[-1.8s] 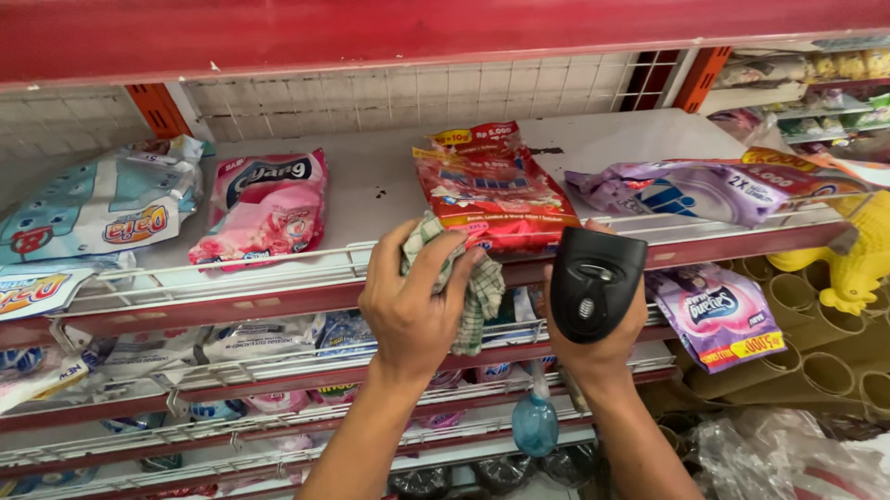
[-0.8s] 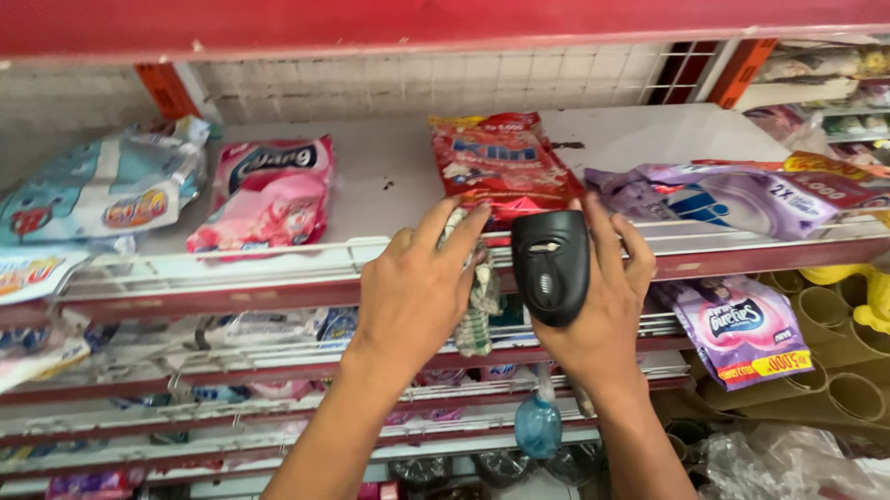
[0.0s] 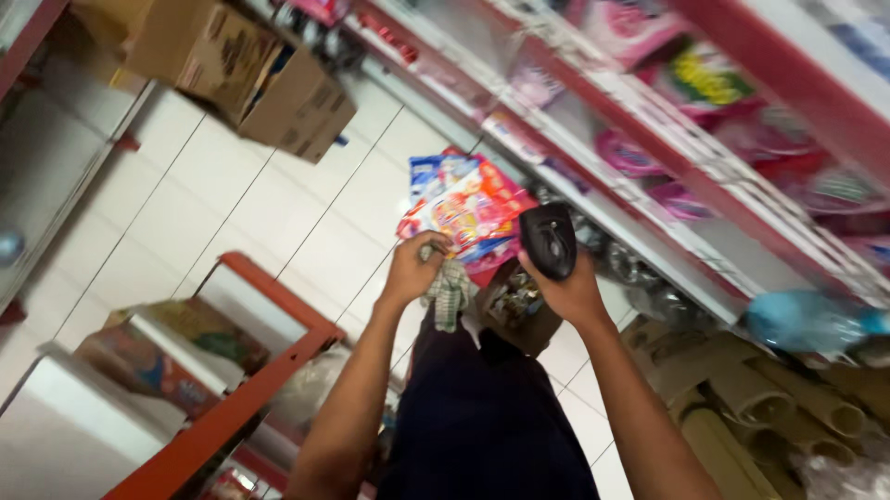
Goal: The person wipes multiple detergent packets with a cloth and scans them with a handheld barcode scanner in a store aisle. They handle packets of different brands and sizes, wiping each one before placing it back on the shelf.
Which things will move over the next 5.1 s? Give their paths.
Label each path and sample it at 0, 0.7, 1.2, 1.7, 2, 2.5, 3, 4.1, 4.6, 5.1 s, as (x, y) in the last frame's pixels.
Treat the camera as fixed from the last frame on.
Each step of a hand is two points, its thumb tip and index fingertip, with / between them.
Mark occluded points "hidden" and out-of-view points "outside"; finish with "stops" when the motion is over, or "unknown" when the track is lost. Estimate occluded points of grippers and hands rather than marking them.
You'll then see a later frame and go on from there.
black handheld barcode scanner: (548, 240) (498, 275) (514, 270) (541, 227) (508, 241) (486, 288) (429, 308) (447, 321) (565, 332) (539, 292)
green checked cloth: (448, 289) (445, 243) (440, 246) (424, 269) (432, 236) (476, 239) (450, 222) (461, 245) (558, 267) (574, 222)
orange and white Daia Floral packet: (466, 208) (466, 208) (461, 198) (462, 186) (415, 148) (466, 166) (464, 158) (478, 191) (477, 247) (471, 240)
left hand: (443, 252)/(450, 243) (438, 212)/(421, 192) (447, 227)/(445, 211) (436, 219)/(442, 206) (395, 185)/(416, 186) (444, 210)/(455, 207) (416, 201)/(453, 184) (426, 218)/(463, 212) (456, 228)/(475, 200) (501, 229)/(517, 210)
right hand: (520, 257)/(530, 248) (476, 284)/(487, 283) (492, 281)/(501, 299) (511, 238)/(526, 225) (493, 263)/(531, 209) (483, 303)/(508, 261) (432, 323)/(427, 248) (459, 325)/(463, 286) (520, 340)/(564, 278) (517, 310)/(560, 272)

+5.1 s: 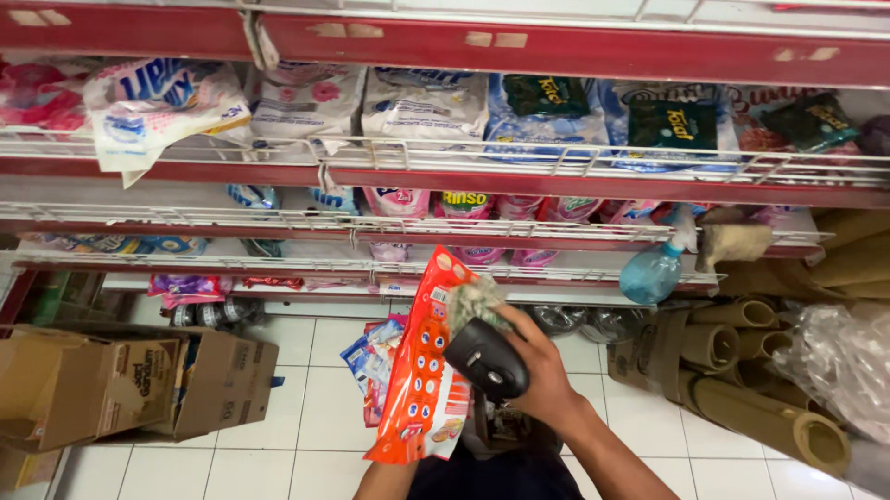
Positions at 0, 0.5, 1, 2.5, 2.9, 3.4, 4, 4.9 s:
black handheld barcode scanner: (487, 360) (475, 399) (527, 364) (481, 334) (514, 328) (518, 339) (542, 332) (507, 334)
green checked cloth: (474, 301) (457, 344) (484, 337) (441, 354) (469, 329) (483, 333) hidden hidden
orange and white Daia Floral packet: (428, 361) (404, 340) (418, 362) (412, 394) (424, 376) (407, 378) (450, 351) (412, 368)
left hand: (439, 337)/(444, 319) (424, 342)/(429, 323) (400, 353)/(400, 335) (430, 404)/(410, 399) (363, 361)/(374, 341) (377, 365)/(400, 346) (418, 350)/(423, 330) (373, 348)/(382, 337)
right hand: (483, 383)/(488, 337) (477, 410)/(475, 362) (510, 386)/(521, 338) (464, 369)/(460, 357) (482, 366)/(489, 341) (505, 370)/(512, 337) (523, 358)/(513, 342) (474, 382)/(481, 350)

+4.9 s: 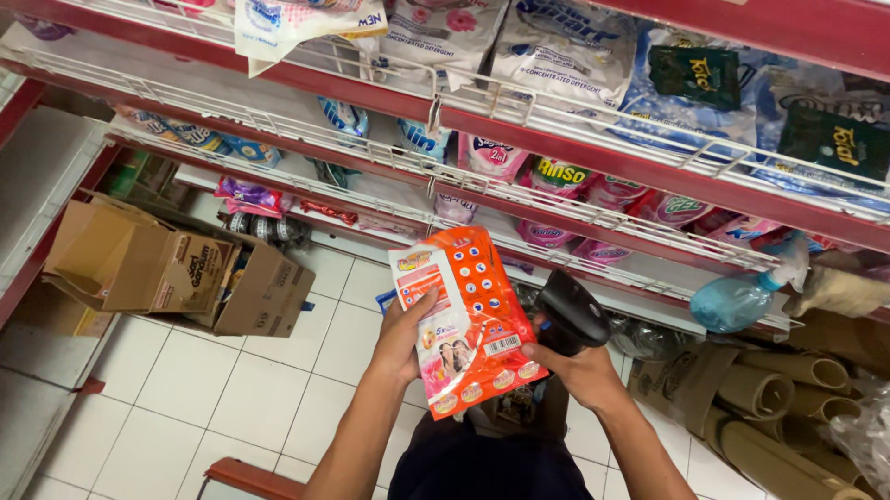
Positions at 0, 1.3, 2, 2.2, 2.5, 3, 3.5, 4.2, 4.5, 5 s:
black handheld barcode scanner: (572, 312) (565, 330) (546, 350) (551, 330) (657, 308) (862, 328) outside outside outside outside
green checked cloth: hidden hidden hidden (486, 283) (470, 307) hidden hidden hidden outside outside
orange and white Daia Floral packet: (467, 319) (437, 284) (485, 269) (514, 271) (545, 307) (685, 312) outside outside outside outside
left hand: (435, 291)/(444, 282) (416, 286)/(409, 270) (482, 300)/(483, 289) (485, 327)/(504, 285) (498, 313)/(478, 267) (624, 286)/(612, 261) (875, 247)/(820, 210) outside outside outside
right hand: (525, 350)/(539, 321) (540, 354)/(547, 343) (514, 344)/(535, 307) (505, 344)/(519, 321) (594, 323)/(615, 292) (755, 305)/(783, 287) outside outside outside outside

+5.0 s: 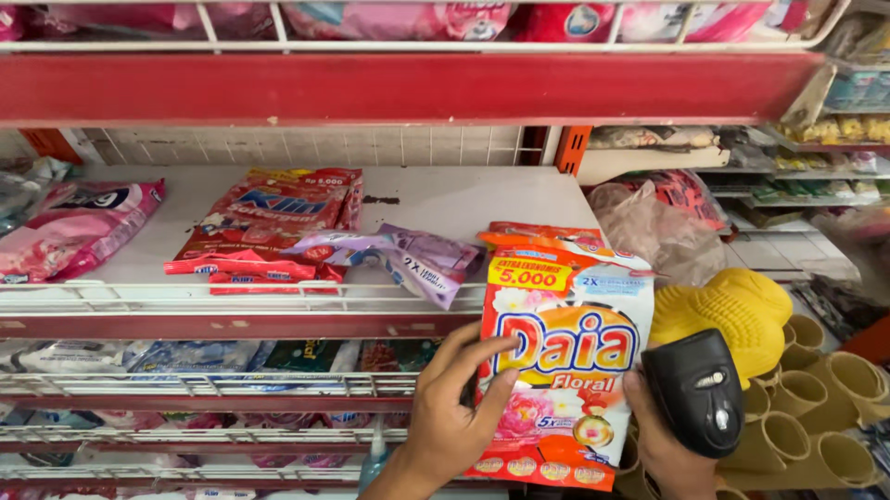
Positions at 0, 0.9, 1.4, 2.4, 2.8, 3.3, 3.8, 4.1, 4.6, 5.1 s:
black handheld barcode scanner: (693, 392) (717, 277) (711, 362) (642, 328) (662, 311) (660, 304) (761, 363) (655, 459) (563, 487) (501, 499)
green checked cloth: (398, 410) (545, 416) (551, 395) (546, 400) (546, 402) (543, 402) (550, 428) (559, 426) outside outside
orange and white Daia Floral packet: (559, 368) (579, 281) (563, 262) (561, 246) (566, 241) stops
left hand: (511, 373)/(507, 340) (550, 386)/(523, 314) (523, 339)/(542, 299) (551, 343)/(543, 286) (552, 333)/(546, 277) (555, 329)/(545, 271) (558, 379)/(562, 366) (576, 401)/(566, 373) outside/(603, 456) outside/(557, 472)
right hand: (628, 377)/(647, 358) (645, 296)/(661, 273) (602, 340)/(596, 318) (602, 344)/(645, 291) (612, 320)/(638, 293) (611, 315)/(635, 290) (698, 362)/(698, 339) (595, 471)/(611, 432) outside/(576, 459) outside/(598, 490)

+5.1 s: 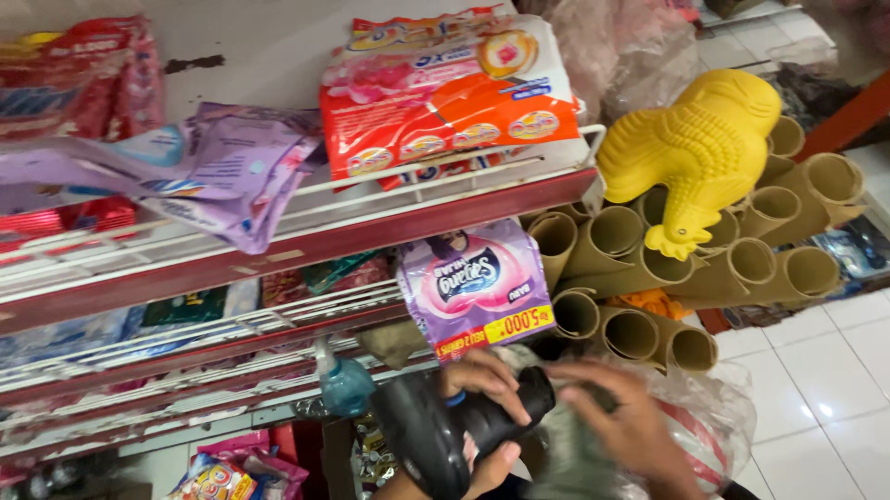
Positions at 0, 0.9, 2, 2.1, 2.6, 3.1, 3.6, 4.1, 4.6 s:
black handheld barcode scanner: (438, 432) (372, 359) (331, 376) (317, 389) (311, 394) (192, 492) outside outside outside
green checked cloth: (581, 447) (547, 353) hidden hidden (461, 416) outside outside (147, 484) outside
purple Sayang Hijab detergent packet: (473, 286) (478, 295) (454, 347) (447, 350) (353, 390) (116, 470) outside outside outside
left hand: (518, 444)/(498, 390) (441, 390)/(411, 318) (407, 390)/(386, 352) (398, 395)/(378, 357) (362, 402)/(354, 382) outside/(225, 460) outside/(100, 490) outside outside
right hand: (563, 401)/(554, 370) (557, 317)/(536, 286) (521, 296)/(522, 261) (513, 305)/(502, 279) (456, 372)/(476, 343) (295, 424)/(308, 403) outside/(200, 463) outside outside

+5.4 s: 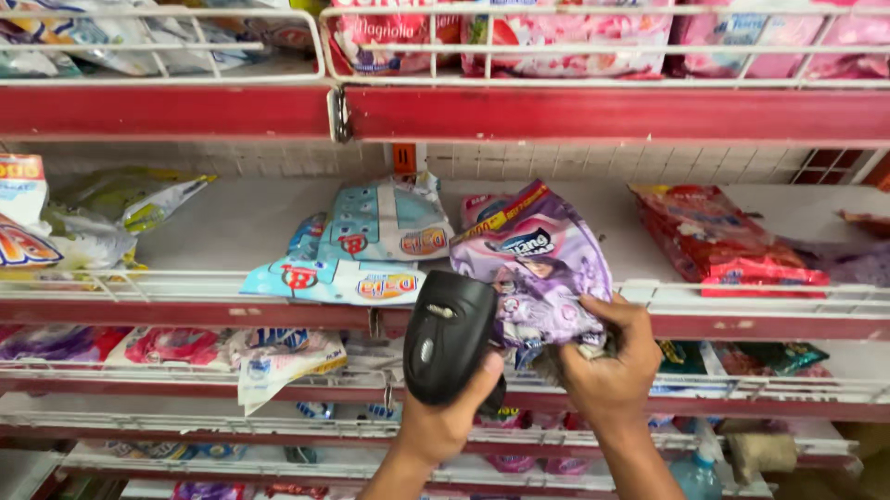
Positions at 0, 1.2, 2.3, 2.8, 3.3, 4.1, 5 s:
black handheld barcode scanner: (448, 337) (472, 293) outside outside outside outside outside
green checked cloth: (556, 361) (550, 309) outside outside outside outside outside
purple Sayang Hijab detergent packet: (535, 267) (513, 221) hidden hidden hidden hidden hidden
left hand: (494, 362)/(486, 329) (515, 321)/(503, 300) outside outside outside outside outside
right hand: (557, 321)/(591, 296) (550, 285)/(557, 266) outside outside outside outside outside

